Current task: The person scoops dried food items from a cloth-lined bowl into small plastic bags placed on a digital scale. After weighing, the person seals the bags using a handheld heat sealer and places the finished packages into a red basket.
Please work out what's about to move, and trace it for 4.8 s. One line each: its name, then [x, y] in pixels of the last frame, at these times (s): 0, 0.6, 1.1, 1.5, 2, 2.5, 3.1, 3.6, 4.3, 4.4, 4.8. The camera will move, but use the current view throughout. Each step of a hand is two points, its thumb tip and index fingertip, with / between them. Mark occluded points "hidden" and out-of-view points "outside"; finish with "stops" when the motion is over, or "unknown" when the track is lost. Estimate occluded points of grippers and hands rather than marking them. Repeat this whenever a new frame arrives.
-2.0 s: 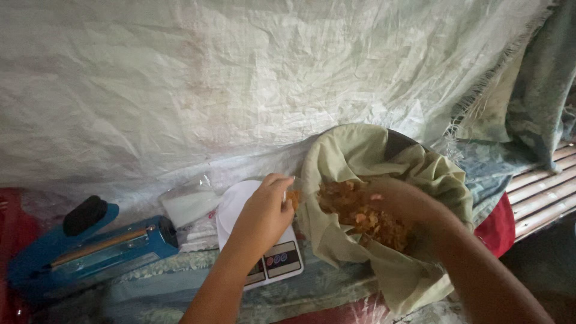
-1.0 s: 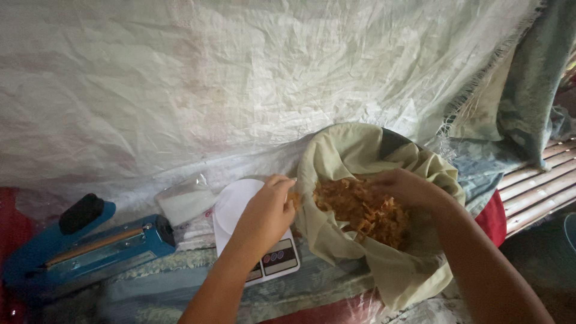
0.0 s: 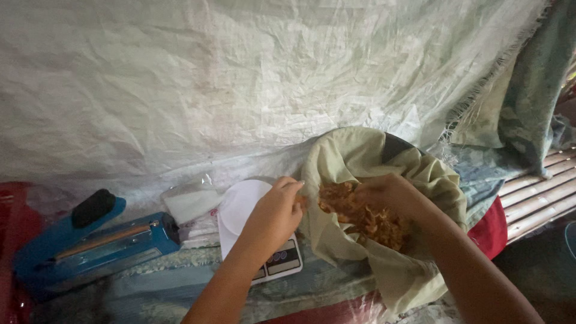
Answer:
small clear plastic bag of chips: [301, 200] [293, 200] [290, 196] [293, 197] [298, 200] [298, 200] [299, 199] [310, 206] [297, 201] stops
heap of golden dried chips: [367, 217] [360, 226] [366, 221] [366, 218] [364, 223] [361, 213] [365, 215] [368, 231] [365, 218] [367, 219] [369, 216]
left hand: [296, 205]/[299, 185] [288, 206]/[290, 188] [283, 199]/[288, 178] [286, 201]/[291, 180] [290, 202]/[295, 182] [292, 204]/[297, 183] [293, 205]/[297, 182] [305, 211]/[313, 196] [290, 205]/[295, 183] stops
right hand: [362, 198]/[358, 193] [323, 181]/[319, 175] [351, 209]/[343, 197] [360, 195]/[359, 196] [340, 216]/[337, 203] [357, 215]/[355, 209] [372, 212]/[373, 210] [331, 198]/[325, 194] [361, 212]/[350, 204] [370, 202]/[360, 197] [373, 195]/[366, 189]

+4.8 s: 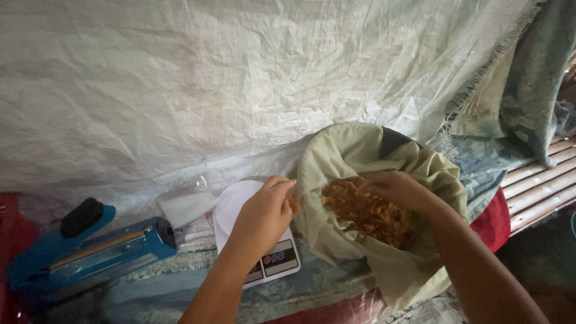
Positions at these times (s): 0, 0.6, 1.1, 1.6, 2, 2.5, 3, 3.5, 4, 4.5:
small clear plastic bag of chips: [293, 200] [295, 201] [288, 200] [278, 194] [283, 197] [291, 201] [289, 199] [289, 199] [294, 203] [284, 194]
heap of golden dried chips: [367, 212] [362, 222] [362, 222] [364, 222] [365, 220] [371, 205] [369, 213] [366, 210] [377, 201] [371, 201]
left hand: [285, 205]/[290, 184] [288, 207]/[289, 195] [285, 200]/[285, 185] [268, 197]/[274, 177] [274, 201]/[280, 180] [284, 203]/[289, 184] [281, 203]/[286, 183] [283, 203]/[288, 184] [299, 205]/[295, 188] [278, 198]/[283, 175]
right hand: [370, 190]/[364, 185] [321, 192]/[316, 185] [296, 191]/[282, 180] [324, 205]/[326, 199] [334, 191]/[330, 189] [336, 218]/[325, 206] [372, 194]/[365, 191] [366, 200]/[366, 193] [303, 198]/[295, 194] [333, 220]/[329, 209]

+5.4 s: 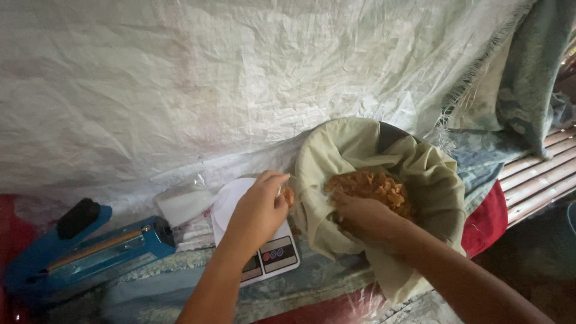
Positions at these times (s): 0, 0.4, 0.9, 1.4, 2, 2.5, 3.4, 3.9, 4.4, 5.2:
small clear plastic bag of chips: [287, 193] [289, 196] [300, 203] [288, 193] [288, 197] [289, 195] [289, 194] [288, 198] [291, 196] [273, 190]
heap of golden dried chips: [372, 194] [367, 209] [384, 197] [368, 195] [369, 195] [372, 201] stops
left hand: [281, 197]/[285, 176] [284, 200]/[288, 179] [299, 209]/[302, 195] [279, 198]/[285, 176] [282, 200]/[285, 179] [284, 199]/[288, 178] [283, 200]/[287, 177] [282, 199]/[285, 179] [284, 200]/[287, 178] [267, 194]/[269, 172]
right hand: [347, 229]/[339, 224] [362, 198]/[359, 196] [318, 193]/[309, 187] [356, 222]/[343, 206] [335, 222]/[331, 213] [368, 249]/[363, 243] [391, 261]/[392, 255] [402, 217]/[402, 214] [349, 268]/[346, 248] [292, 232]/[288, 219]

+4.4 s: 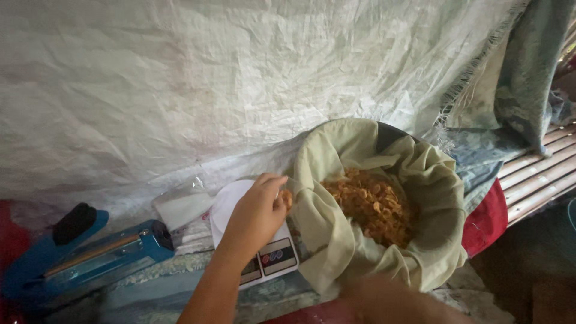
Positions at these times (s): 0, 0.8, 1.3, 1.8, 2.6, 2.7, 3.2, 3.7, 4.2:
small clear plastic bag of chips: [286, 195] [269, 190] [270, 188] [271, 190] [286, 196] [286, 197] [287, 199] [284, 194] [284, 193]
heap of golden dried chips: [372, 206] [372, 206] [363, 201] [363, 206] [364, 210] [363, 211] [360, 225] [360, 209] [358, 217]
left hand: [280, 199]/[283, 177] [263, 193]/[264, 171] [262, 193]/[265, 169] [265, 193]/[268, 171] [281, 201]/[284, 180] [282, 201]/[284, 181] [287, 200]/[290, 185] [278, 199]/[281, 177] [282, 200]/[284, 181]
right hand: [345, 266]/[343, 246] [288, 231]/[285, 218] [324, 202]/[312, 185] [365, 179]/[360, 173] [350, 190]/[345, 185] [346, 188]/[343, 184] [301, 189]/[295, 183] [337, 206]/[342, 199] [313, 182]/[312, 176]

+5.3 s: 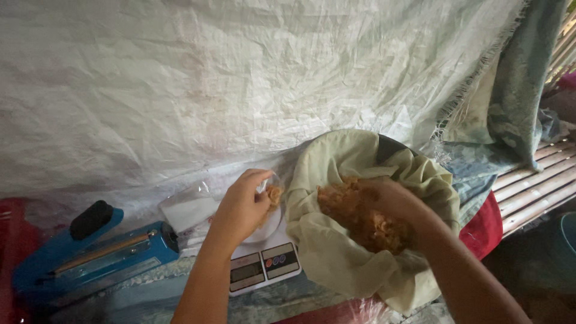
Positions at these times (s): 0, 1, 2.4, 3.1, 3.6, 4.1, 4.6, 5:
small clear plastic bag of chips: [273, 193] [279, 201] stops
left hand: [265, 194]/[271, 170] [273, 205]/[280, 181] stops
right hand: [365, 201]/[357, 190] [369, 200]/[373, 201] [368, 186]/[364, 180] [351, 212]/[347, 203] [359, 236]/[366, 214] [359, 199]/[350, 188] [320, 203]/[316, 193] [348, 186]/[344, 187]

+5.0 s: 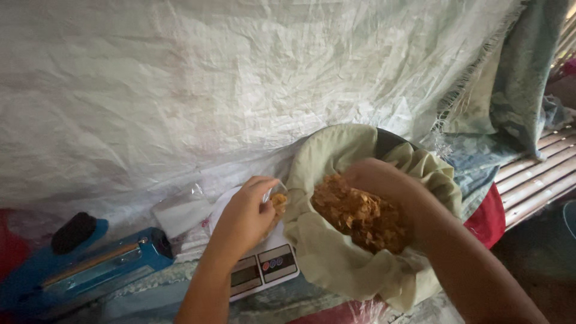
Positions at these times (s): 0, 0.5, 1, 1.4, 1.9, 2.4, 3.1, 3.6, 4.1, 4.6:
small clear plastic bag of chips: [277, 201] [279, 202] [281, 203] [282, 204] [283, 205] [292, 208] [277, 198] stops
left hand: [269, 203]/[275, 180] [270, 205]/[277, 182] [271, 206]/[279, 183] [275, 207]/[281, 183] [277, 207]/[282, 185] [292, 216]/[293, 189] [269, 205]/[275, 180] stops
right hand: [344, 184]/[341, 185] [323, 199]/[320, 192] [345, 193]/[350, 193] [386, 210]/[379, 197] [370, 204]/[359, 203] [347, 204]/[341, 193] [376, 231]/[376, 210] [367, 197]/[361, 192] [352, 217]/[363, 184] [356, 182]/[351, 173]

